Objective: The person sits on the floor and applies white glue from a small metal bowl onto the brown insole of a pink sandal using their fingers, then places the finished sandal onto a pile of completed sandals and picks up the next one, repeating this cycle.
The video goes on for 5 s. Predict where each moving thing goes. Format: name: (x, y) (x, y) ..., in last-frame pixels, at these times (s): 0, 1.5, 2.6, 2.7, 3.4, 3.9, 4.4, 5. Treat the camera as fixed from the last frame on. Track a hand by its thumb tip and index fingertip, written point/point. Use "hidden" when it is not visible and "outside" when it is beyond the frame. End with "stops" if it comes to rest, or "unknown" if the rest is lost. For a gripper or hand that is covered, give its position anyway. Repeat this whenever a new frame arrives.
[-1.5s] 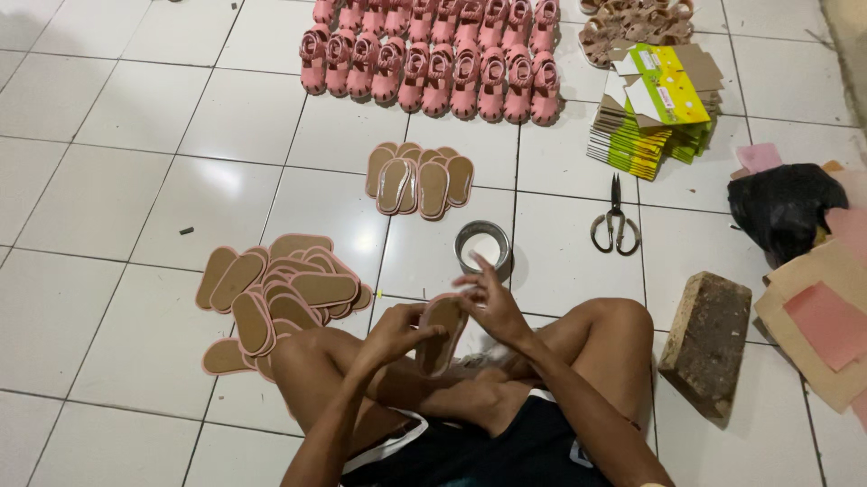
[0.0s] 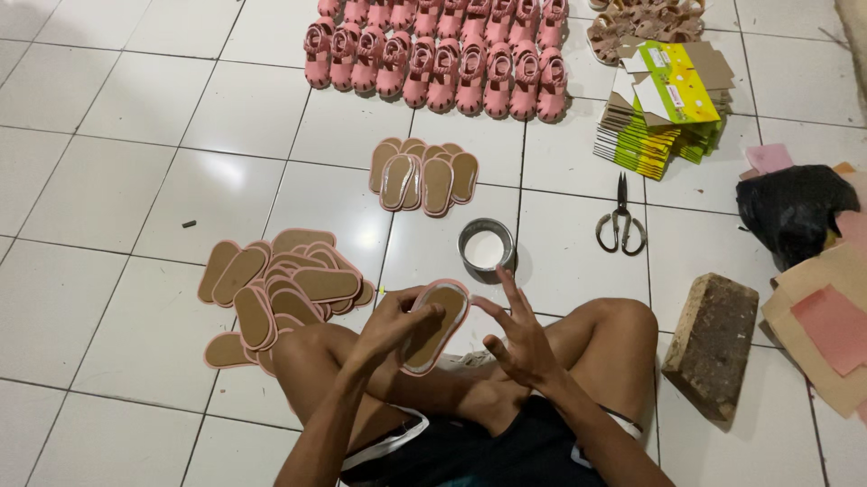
brown insole with pink rim: (433, 326) (430, 292) (429, 306) (432, 307) (445, 291) (453, 296) (417, 287) (412, 293)
left hand: (440, 309)/(445, 300) (422, 282)/(426, 278) (418, 300)/(418, 296) (421, 302)/(422, 297) (433, 301)/(423, 299) (449, 305)/(445, 291) (415, 292)/(409, 293) (413, 294)/(408, 283)
right hand: (486, 338)/(471, 296) (468, 339)/(458, 302) (498, 297)/(482, 256) (492, 312)/(459, 288) (512, 304)/(491, 272) (486, 315)/(473, 274) (484, 292)/(484, 274) (468, 278)/(488, 257)

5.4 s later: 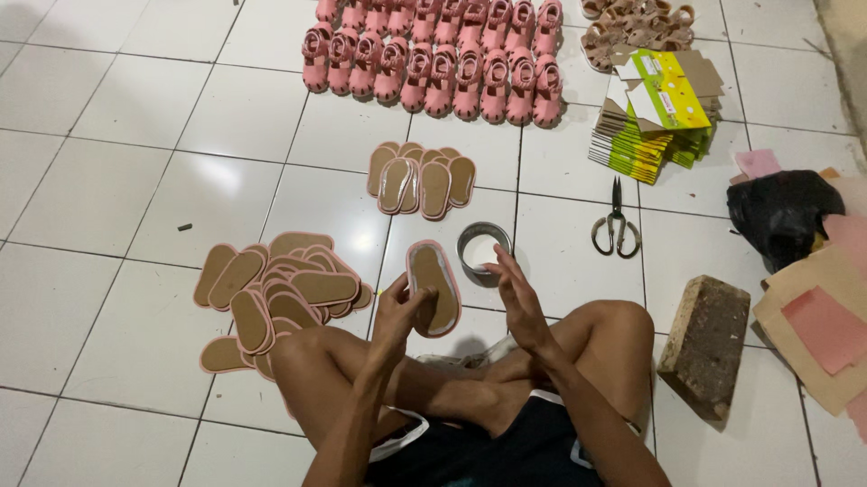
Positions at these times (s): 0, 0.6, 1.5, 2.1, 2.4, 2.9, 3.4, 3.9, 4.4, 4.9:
brown insole with pink rim: (433, 288) (422, 277) (452, 310) (459, 299) (466, 304) (456, 206) (456, 188) stops
brown insole with pink rim: (325, 287) (325, 287) (325, 287) (325, 287) (325, 287) (325, 287) (327, 284) (329, 276) (420, 290) (450, 304)
left hand: (430, 290)/(432, 276) (421, 277)/(411, 262) (450, 315)/(448, 304) (455, 303)/(453, 291) (463, 308)/(463, 297) (454, 204)/(445, 198) (328, 258)/(315, 248) (342, 255)/(328, 248) (418, 301)/(412, 283) (449, 310)/(450, 293)
right hand: (505, 276)/(484, 262) (495, 316)/(476, 286) (471, 309)/(486, 274) (486, 311)/(489, 281) (490, 294)/(490, 272) (510, 315)/(496, 303) (485, 293)/(506, 266) (465, 267)/(484, 248) (487, 276)/(495, 272) (515, 310)/(476, 277)

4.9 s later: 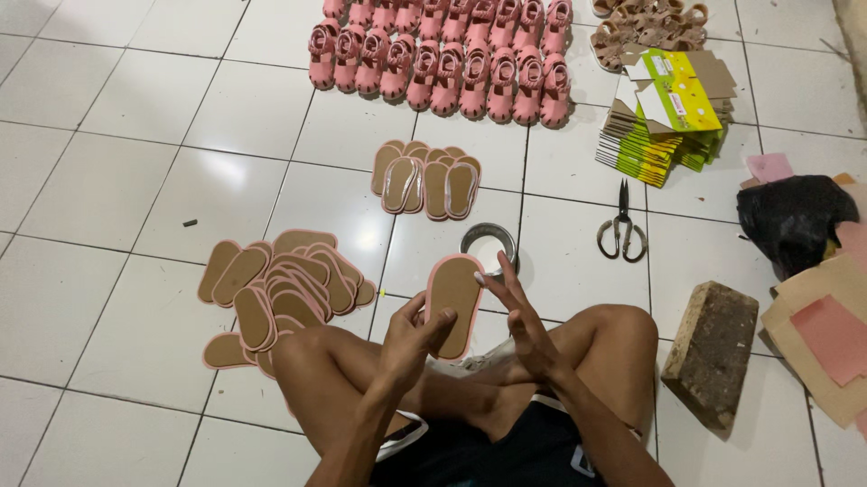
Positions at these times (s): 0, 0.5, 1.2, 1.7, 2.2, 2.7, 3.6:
brown insole with pink rim: (451, 306) (447, 291) (434, 284) (448, 299) (441, 334) (443, 337) (422, 331)
left hand: (451, 311)/(452, 294) (444, 295)/(446, 279) (431, 284)/(423, 272) (429, 297)/(383, 279) (456, 321)/(459, 294) (462, 323)/(459, 298) (431, 320)/(434, 307)
right hand: (517, 314)/(478, 278) (486, 372)/(464, 320) (479, 360)/(466, 310) (480, 307)/(508, 257) (478, 327)/(467, 296) (479, 328)/(469, 296) (486, 279)/(504, 271)

